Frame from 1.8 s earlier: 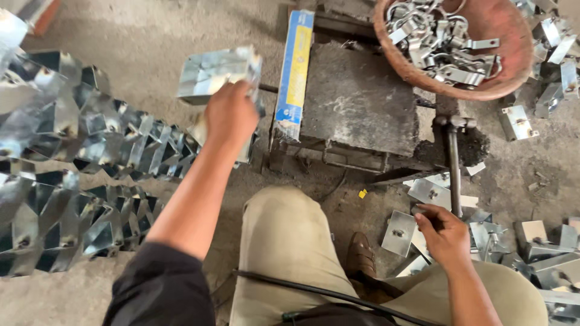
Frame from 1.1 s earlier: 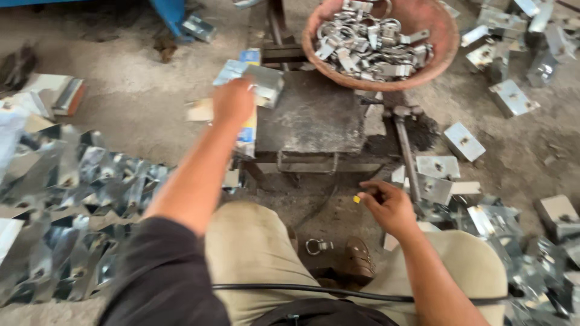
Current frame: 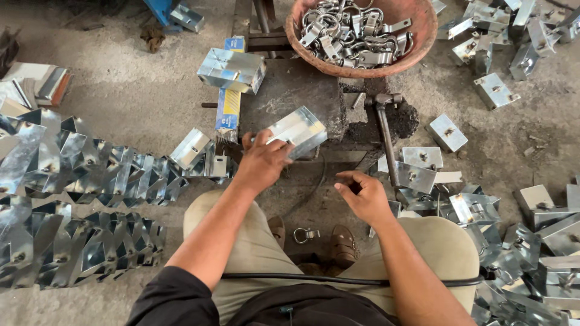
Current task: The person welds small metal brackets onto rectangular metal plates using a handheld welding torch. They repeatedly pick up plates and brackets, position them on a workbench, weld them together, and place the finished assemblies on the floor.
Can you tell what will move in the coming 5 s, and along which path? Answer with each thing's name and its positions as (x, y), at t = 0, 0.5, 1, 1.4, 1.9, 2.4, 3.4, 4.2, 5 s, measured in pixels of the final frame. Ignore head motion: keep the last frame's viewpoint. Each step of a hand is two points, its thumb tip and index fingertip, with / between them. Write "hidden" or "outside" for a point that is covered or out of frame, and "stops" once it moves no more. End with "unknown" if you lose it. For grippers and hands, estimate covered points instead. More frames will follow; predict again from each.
slotted rectangular metal box: (295, 133) (293, 149) (286, 134) stops
metal bracket with ring: hidden hidden hidden hidden (386, 54) (376, 45) (361, 168) (286, 125) (290, 127)
ball-peen hammer: (385, 131) (385, 131) (385, 131) (385, 131) (385, 131) (385, 131) (385, 131) (385, 131) (452, 99)
left hand: (289, 158)/(292, 146) (263, 141)/(275, 142) (345, 91)/(335, 78) (400, 52)/(373, 46) (391, 61)/(373, 56) (375, 43)/(371, 39) (361, 190)/(355, 178) (282, 102)/(283, 99) (287, 109)/(287, 103)
right hand: (338, 185)/(340, 176) (336, 186)/(337, 177) (329, 189)/(330, 178) (328, 190)/(327, 180) (326, 183)/(326, 176) (329, 179)/(329, 171) (364, 171)/(358, 157) (390, 152)/(403, 137) (421, 157)/(427, 139)

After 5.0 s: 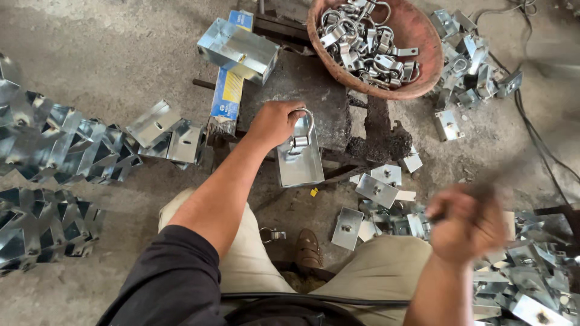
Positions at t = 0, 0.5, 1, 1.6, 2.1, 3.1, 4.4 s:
slotted rectangular metal box: (299, 154) (299, 154) (303, 160) (320, 120) (315, 115) (311, 110) (311, 110)
metal bracket with ring: (301, 134) (297, 135) (301, 143) (323, 114) (319, 111) (310, 106) (313, 103)
ball-peen hammer: (517, 154) (342, 164) (385, 152) (398, 149) stops
welding torch with rod and cable: hidden hidden hidden hidden hidden (406, 186) (380, 182)
left hand: (302, 115)/(302, 108) (301, 118)/(303, 109) (297, 131)/(294, 125) (314, 150)/(312, 133) (310, 112)/(316, 103) (302, 101)/(301, 96) (303, 98)/(303, 94)
right hand: (463, 197)/(467, 180) (350, 212)/(358, 195) (388, 185)/(399, 171) (407, 188)/(415, 176) (444, 288)/(430, 292) (385, 186)/(405, 180) (356, 187)/(383, 169)

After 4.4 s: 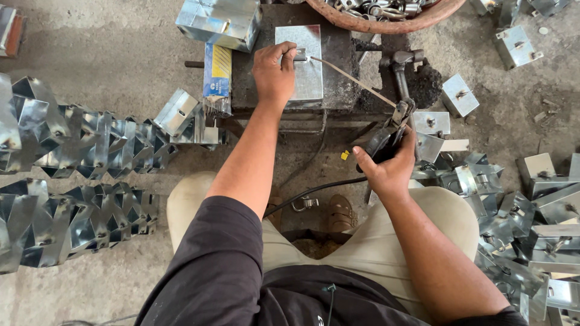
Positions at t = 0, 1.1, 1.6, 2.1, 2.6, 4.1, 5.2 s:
slotted rectangular metal box: (301, 63) (301, 63) (301, 63) (301, 63) (301, 63) (319, 70) (320, 79)
metal bracket with ring: (301, 56) hidden hidden hidden (297, 61) (316, 53) (329, 77)
welding torch with rod and cable: (386, 139) (382, 137) (382, 138) (384, 136) (412, 131) (437, 149) (408, 145)
left hand: (294, 51)/(293, 47) (294, 48)/(294, 45) (292, 49)/(294, 44) (291, 46)/(290, 44) (269, 64)/(254, 52) (297, 105)/(278, 56) (283, 105)/(283, 56)
right hand: (356, 148)/(391, 123) (353, 149)/(387, 129) (352, 149)/(389, 129) (355, 151)/(383, 129) (380, 134)/(418, 120) (437, 140)/(452, 134) (388, 149)/(412, 129)

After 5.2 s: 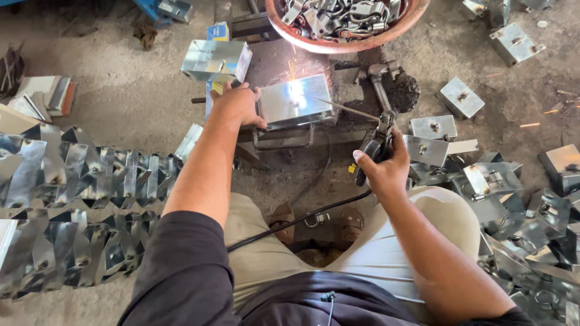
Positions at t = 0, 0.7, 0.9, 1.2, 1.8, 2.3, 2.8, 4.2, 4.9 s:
metal bracket with ring: (296, 98) hidden hidden hidden hidden (264, 106) hidden hidden hidden
welding torch with rod and cable: (377, 147) (381, 146) (382, 146) (381, 146) (383, 144) (319, 176) (258, 183) (259, 180) (263, 178)
left hand: (264, 129)/(260, 88) (268, 127)/(261, 84) (269, 126)/(262, 82) (269, 126)/(262, 82) (269, 125)/(260, 78) (314, 194)/(316, 173) unknown
right hand: (358, 153)/(378, 132) (362, 152)/(381, 132) (362, 153)/(381, 135) (362, 153)/(381, 133) (366, 149)/(383, 132) (310, 188)/(331, 165) (262, 195)/(258, 175) (261, 191)/(258, 168) (265, 190)/(262, 168)

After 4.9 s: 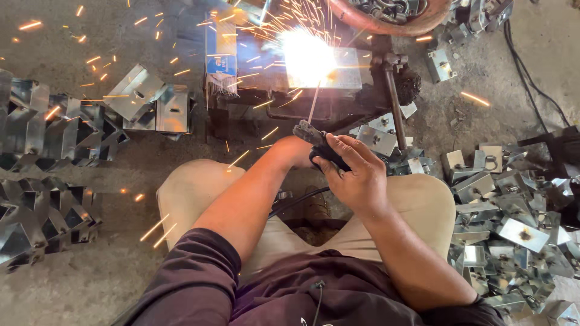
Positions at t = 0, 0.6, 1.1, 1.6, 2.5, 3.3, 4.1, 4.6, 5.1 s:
slotted rectangular metal box: (324, 70) (321, 64) (280, 39) (519, 129) hidden hidden hidden hidden hidden
slotted rectangular metal box: (237, 9) (237, 9) (237, 9) (237, 9) (237, 9) (259, 25) (305, 115) (311, 121) (311, 121)
metal bracket with ring: hidden (345, 57) (336, 43) hidden hidden hidden hidden hidden hidden
metal bracket with ring: hidden hidden hidden hidden hidden hidden hidden outside (371, 0)
welding torch with rod and cable: (324, 147) (472, 191) (411, 226) (416, 225) hidden hidden hidden hidden hidden
right hand: (318, 159)/(331, 135) (503, 188)/(470, 178) (419, 223)/(411, 222) (424, 233)/(419, 237) (488, 193)/(486, 198) (437, 129)/(438, 132) (361, 138)/(358, 135) (336, 148)/(337, 130) (343, 134)/(340, 122)

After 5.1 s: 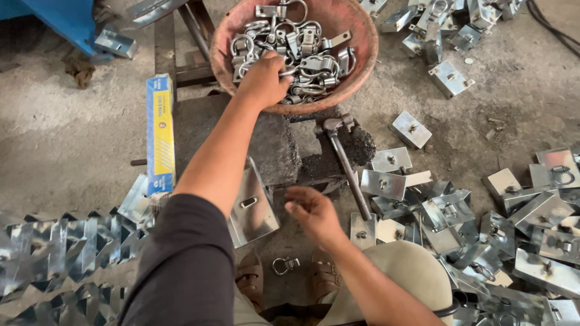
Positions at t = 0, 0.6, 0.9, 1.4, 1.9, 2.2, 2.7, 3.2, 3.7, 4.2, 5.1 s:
slotted rectangular metal box: (251, 205) (251, 205) (251, 205) (251, 205) (251, 205) (251, 205) (197, 188) (170, 205) (174, 210) (222, 156) (245, 160)
metal bracket with ring: (281, 69) (246, 180) (243, 193) (241, 192) (239, 184) (253, 185) (192, 185) (142, 196) (153, 198) (210, 138) (240, 154)
ball-peen hammer: (343, 158) (343, 158) (331, 161) (384, 204) (267, 241) (314, 219) (336, 177) (338, 169) (341, 169) (343, 174) (343, 174)
left hand: (294, 79)/(286, 68) (239, 162)/(240, 163) (240, 169)/(237, 165) (241, 170)/(243, 167) (240, 168)/(237, 160) (244, 170)/(238, 157) (177, 176)/(166, 179) (134, 175)/(130, 168) (155, 171)/(156, 163) (230, 185)/(225, 180) (241, 150)/(239, 146)
right hand: (289, 206)/(290, 190) (328, 190)/(346, 166) (351, 186)/(358, 169) (392, 243)/(394, 226) (310, 261)/(317, 251) (336, 253)/(343, 236) (357, 206)/(364, 190) (353, 203)/(364, 189) (356, 192)/(368, 184) (363, 183)/(374, 174) (521, 317)/(524, 301)

